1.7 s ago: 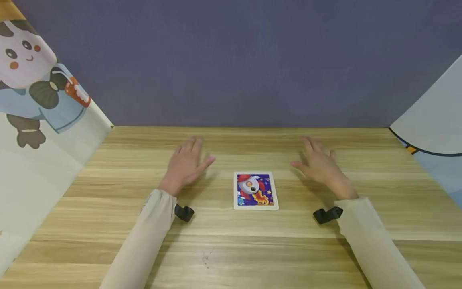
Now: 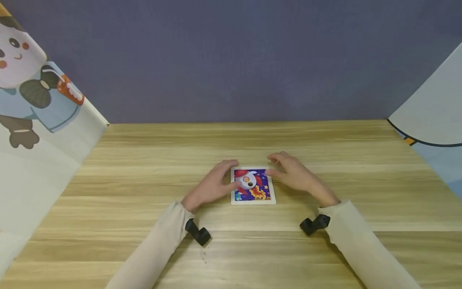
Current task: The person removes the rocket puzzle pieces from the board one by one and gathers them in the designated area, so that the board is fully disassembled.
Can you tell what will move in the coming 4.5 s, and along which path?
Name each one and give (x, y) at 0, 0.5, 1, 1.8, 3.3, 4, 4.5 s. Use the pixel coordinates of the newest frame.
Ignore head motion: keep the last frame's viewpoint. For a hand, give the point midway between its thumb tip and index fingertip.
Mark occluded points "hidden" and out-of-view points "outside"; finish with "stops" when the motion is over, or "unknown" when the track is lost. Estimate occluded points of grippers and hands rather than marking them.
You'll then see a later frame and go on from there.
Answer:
left hand: (241, 173) (246, 181) (249, 186) (249, 187) (254, 191) stops
right hand: (270, 164) (267, 172) (266, 178) (267, 175) (267, 175) (267, 174) (268, 170)

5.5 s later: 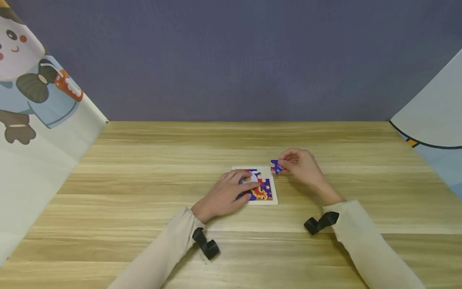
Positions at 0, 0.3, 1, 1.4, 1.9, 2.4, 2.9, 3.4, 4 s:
purple corner puzzle piece: (276, 167) (285, 163) (298, 161) (306, 160) (315, 163) (320, 164) stops
right hand: (282, 162) (291, 159) (303, 157) (312, 156) (320, 157) (325, 159) (312, 159) (297, 165) (277, 174)

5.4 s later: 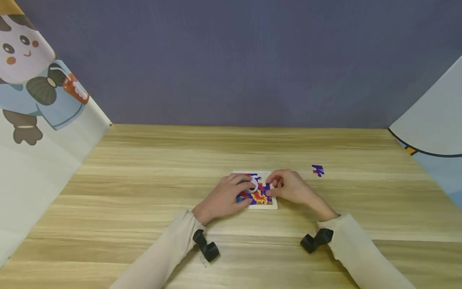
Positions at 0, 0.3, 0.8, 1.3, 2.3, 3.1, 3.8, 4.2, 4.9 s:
red and purple puzzle piece: (264, 189) (265, 188) (265, 187) (264, 186) (283, 181) (309, 183) (321, 182) stops
right hand: (270, 190) (270, 189) (271, 187) (270, 183) (290, 177) (317, 179) (329, 178) stops

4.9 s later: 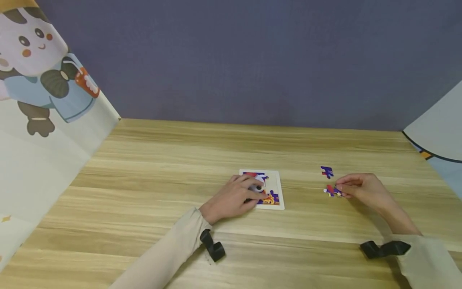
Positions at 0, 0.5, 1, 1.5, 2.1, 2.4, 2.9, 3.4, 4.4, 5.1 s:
right hand: (341, 187) (341, 185) (339, 185) (341, 184) (335, 184) (328, 184) (315, 187) (304, 187) (281, 188) (277, 193)

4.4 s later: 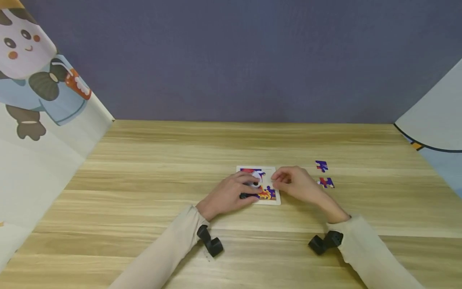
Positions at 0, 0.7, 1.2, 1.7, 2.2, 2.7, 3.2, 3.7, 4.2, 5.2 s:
orange flame puzzle piece: (269, 194) (269, 194) (269, 194) (269, 194) (269, 194) (269, 194) (270, 194) (273, 193) (279, 194) (295, 199)
right hand: (276, 184) (272, 189) (272, 190) (272, 189) (272, 188) (273, 189) (274, 189) (278, 187) (284, 189) (298, 194)

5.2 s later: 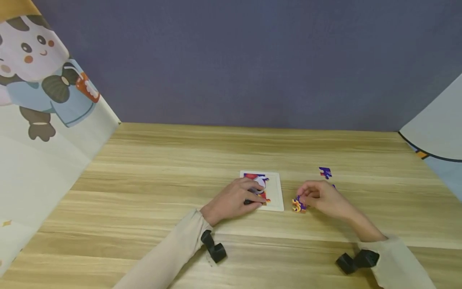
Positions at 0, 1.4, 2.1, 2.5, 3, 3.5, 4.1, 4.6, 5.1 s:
orange flame puzzle piece: (299, 205) (336, 207) (342, 209) (341, 208) (340, 209) stops
left hand: (266, 205) (266, 204) (266, 205) (266, 205) (266, 205) (266, 205) (264, 199) (259, 192) (254, 189)
right hand: (302, 200) (340, 201) (342, 202) (342, 202) (342, 202) (342, 202) (339, 202) (335, 201) (323, 198)

